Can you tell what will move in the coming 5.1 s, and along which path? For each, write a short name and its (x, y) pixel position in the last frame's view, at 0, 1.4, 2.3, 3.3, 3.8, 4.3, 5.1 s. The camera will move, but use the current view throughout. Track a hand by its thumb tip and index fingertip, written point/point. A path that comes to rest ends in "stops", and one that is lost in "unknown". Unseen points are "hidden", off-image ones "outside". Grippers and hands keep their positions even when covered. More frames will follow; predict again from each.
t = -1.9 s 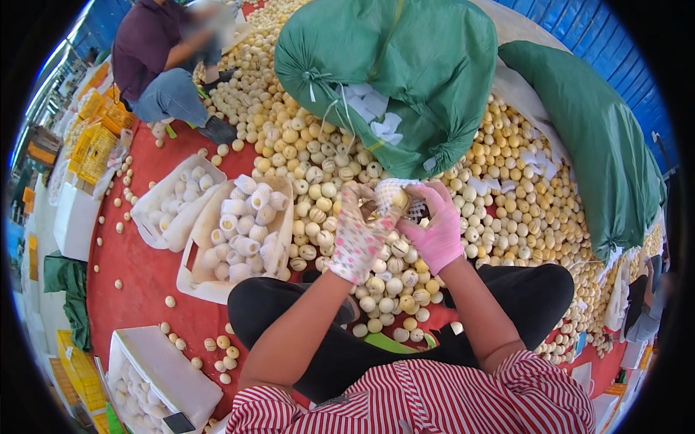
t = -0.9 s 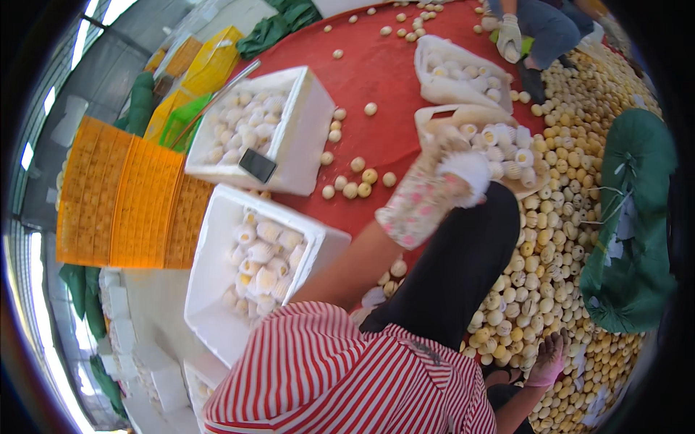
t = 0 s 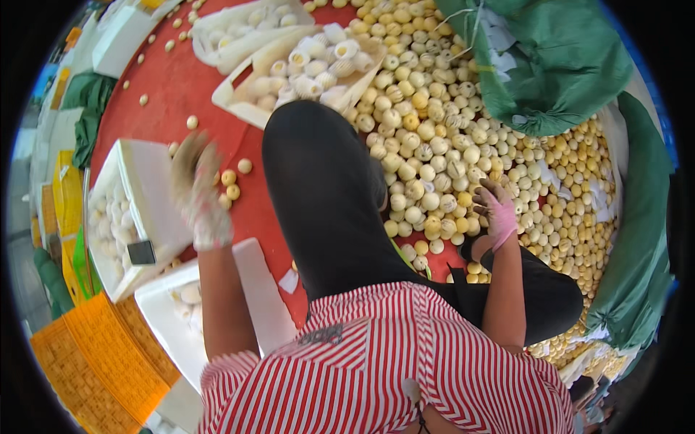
white foam net sleeve: hidden (277, 208) (455, 224) (433, 95) (473, 108) (476, 131) (469, 129)
yellow striped melon: hidden hidden hidden (424, 101) (488, 120) (491, 144) (466, 130)
left hand: (212, 150)/(198, 133) (269, 201)/(275, 200) (475, 212)/(464, 197) (514, 152)/(514, 142) (440, 85)/(437, 85) (470, 125)/(470, 115) (485, 143)/(476, 120)
right hand: (483, 188)/(482, 181) (490, 181)/(484, 167) (462, 230)/(450, 229) (422, 107)/(432, 99) (500, 126)/(485, 117) (509, 153)/(493, 145) (464, 151)/(479, 130)

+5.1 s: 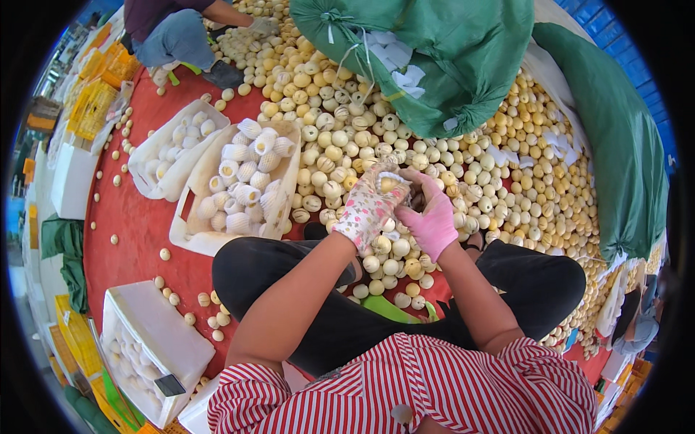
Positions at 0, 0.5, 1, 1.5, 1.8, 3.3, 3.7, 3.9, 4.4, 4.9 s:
white foam net sleeve: (392, 182) (330, 160) hidden hidden hidden hidden hidden hidden hidden hidden
yellow striped melon: (390, 186) (331, 164) hidden hidden hidden hidden hidden hidden hidden hidden
left hand: (411, 190)/(396, 168) (343, 175)/(331, 153) (186, 390)/(182, 387) (176, 339)/(160, 334) (261, 155)/(250, 127) (353, 102)/(355, 95) (340, 117)/(343, 111) (348, 130)/(347, 119) (341, 132)/(339, 123) (376, 136)/(371, 123)
right hand: (395, 207)/(403, 177) (426, 194)/(420, 181) (435, 182)/(425, 174) (402, 239)/(401, 233) (389, 310)/(401, 310) (420, 273)/(423, 274) (424, 265)/(431, 262) (420, 254)/(432, 253) (415, 245)/(419, 245) (400, 257)/(424, 248)

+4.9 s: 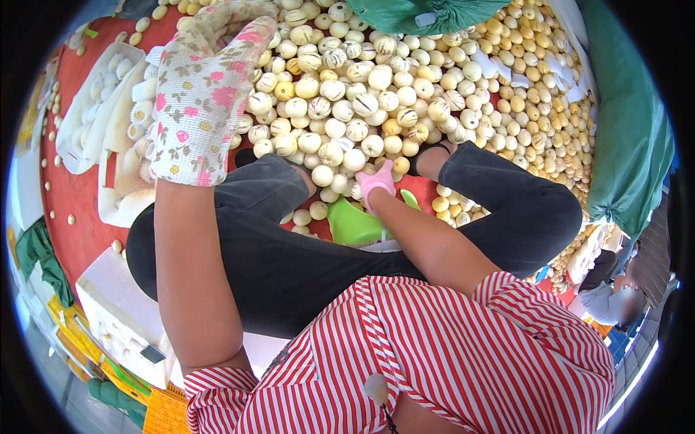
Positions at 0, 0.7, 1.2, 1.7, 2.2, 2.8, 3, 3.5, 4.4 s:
yellow striped melon: (371, 168) (386, 133) (389, 115) (386, 99) (394, 49) outside outside (378, 62) (410, 70)
white foam net sleeve: hidden hidden hidden hidden hidden outside outside (338, 35) (356, 70)
left hand: (278, 37)/(272, 17) (296, 33)/(284, 23) (297, 40)/(294, 27) (303, 39)/(294, 23) (316, 52)/(311, 31) (310, 42)/(306, 23) (312, 43)/(291, 13) (327, 54)/(314, 32) (307, 22)/(343, 36)
right hand: (358, 172)/(387, 161) (405, 118)/(366, 119) (401, 115)/(378, 99) (380, 118)/(390, 76) (387, 56)/(400, 40) outside outside (378, 83)/(373, 31) (431, 101)/(383, 29)

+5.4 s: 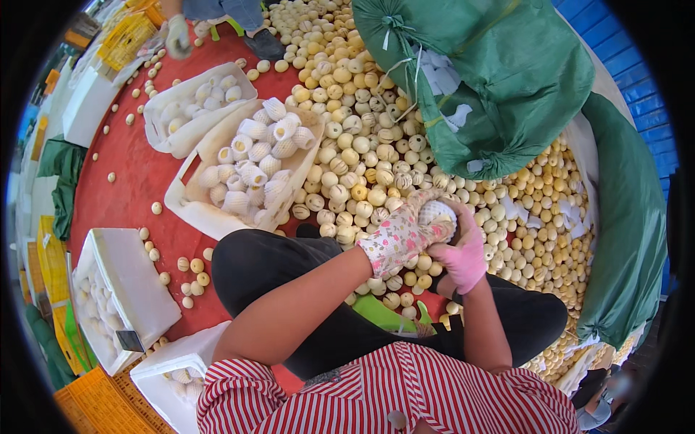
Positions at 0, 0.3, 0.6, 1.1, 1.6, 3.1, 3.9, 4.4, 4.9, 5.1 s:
yellow striped melon: (437, 220) (441, 229) (437, 235) (90, 303) hidden hidden hidden hidden hidden hidden
white foam net sleeve: (437, 218) (442, 227) (439, 233) (88, 301) hidden hidden hidden hidden hidden hidden
white foam net sleeve: (460, 115) (460, 115) (460, 115) (460, 115) (460, 115) (417, 186) (421, 235) (432, 236) (445, 238) (434, 236)
left hand: (447, 227)/(440, 196) (458, 249)/(456, 217) (447, 253)/(447, 221) (84, 291)/(76, 293) (289, 158)/(303, 127) (413, 172)/(401, 166) (335, 160)/(311, 163) (365, 159)/(344, 155) (329, 169)/(324, 167) (334, 174)/(326, 161)
right hand: (430, 241)/(439, 203) (459, 233)/(457, 222) (457, 248)/(459, 237) (445, 240)/(439, 227) (440, 210)/(441, 201) (430, 179)/(427, 180) (426, 235)/(420, 238) (435, 235)/(428, 236) (451, 238)/(444, 236) (439, 238)/(432, 237)

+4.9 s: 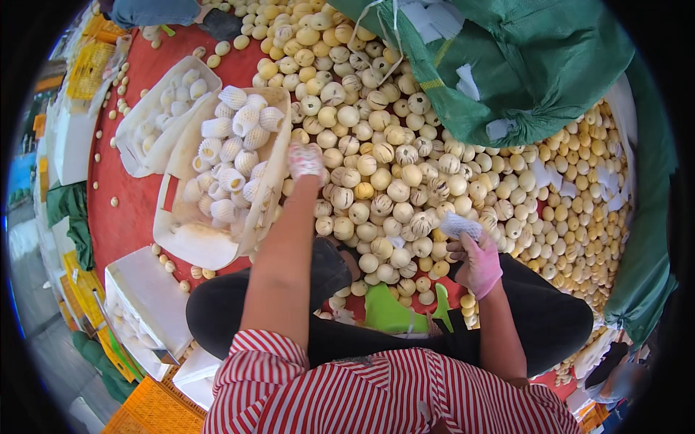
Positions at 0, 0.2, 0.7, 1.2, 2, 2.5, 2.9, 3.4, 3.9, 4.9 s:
white foam net sleeve: (460, 227) (446, 226) (455, 222) (435, 200) (433, 246) (381, 261) (108, 379) hidden hidden hidden
yellow striped melon: hidden hidden (317, 157) (427, 226) (440, 262) (379, 282) (108, 374) hidden hidden hidden
white foam net sleeve: (467, 81) (467, 81) (467, 81) (467, 81) (467, 81) (467, 81) (467, 81) (467, 81) (464, 77) (401, 219)
left hand: (318, 149)/(314, 147) (324, 156)/(313, 142) (340, 162)/(326, 145) (414, 191)/(423, 210) (419, 265)/(402, 253) (385, 288)/(370, 255) (108, 365)/(104, 354) (238, 199)/(262, 163) (419, 173)/(417, 155) (388, 186)/(389, 176)
right hand: (466, 233)/(458, 227) (450, 235)/(442, 231) (456, 231)/(450, 226) (430, 252)/(432, 214) (439, 273)/(448, 237) (433, 288)/(424, 250) (455, 236)/(448, 217) (451, 200)/(448, 184) (465, 85)/(473, 58) (400, 231)/(394, 227)

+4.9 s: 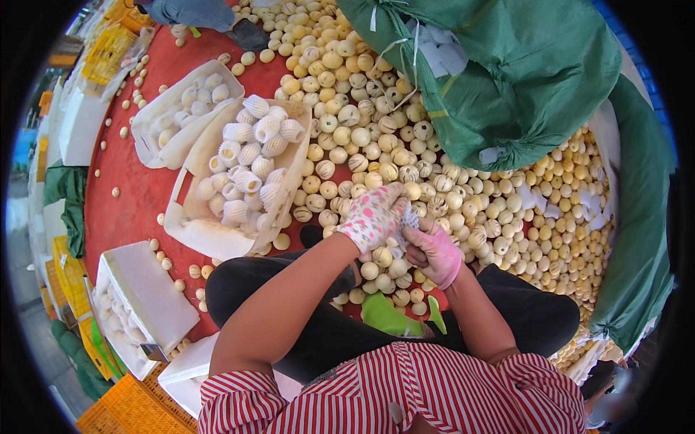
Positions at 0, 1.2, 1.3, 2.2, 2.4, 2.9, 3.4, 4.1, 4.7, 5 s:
white foam net sleeve: (406, 225) (381, 337) (383, 340) (406, 282) (416, 294) (428, 273) (248, 295) hidden hidden hidden
yellow striped melon: hidden (335, 181) (341, 182) (423, 281) (435, 292) (433, 278) (246, 296) hidden hidden hidden
left hand: (397, 196)/(396, 188) (341, 142)/(352, 151) (351, 144)/(363, 155) (404, 245)/(425, 252) (414, 276)/(430, 266) (427, 286)/(419, 274) (244, 302)/(226, 270) (181, 217)/(198, 181) (341, 133)/(346, 124) (400, 150)/(400, 141)
right hand: (406, 233)/(400, 230) (394, 344)/(389, 339) (394, 349)/(392, 344) (437, 300)/(423, 280) (457, 309)/(430, 296) (425, 291)/(439, 260) (442, 270)/(442, 249) (440, 235)/(440, 221) (473, 120)/(476, 110) (448, 72)/(447, 55)

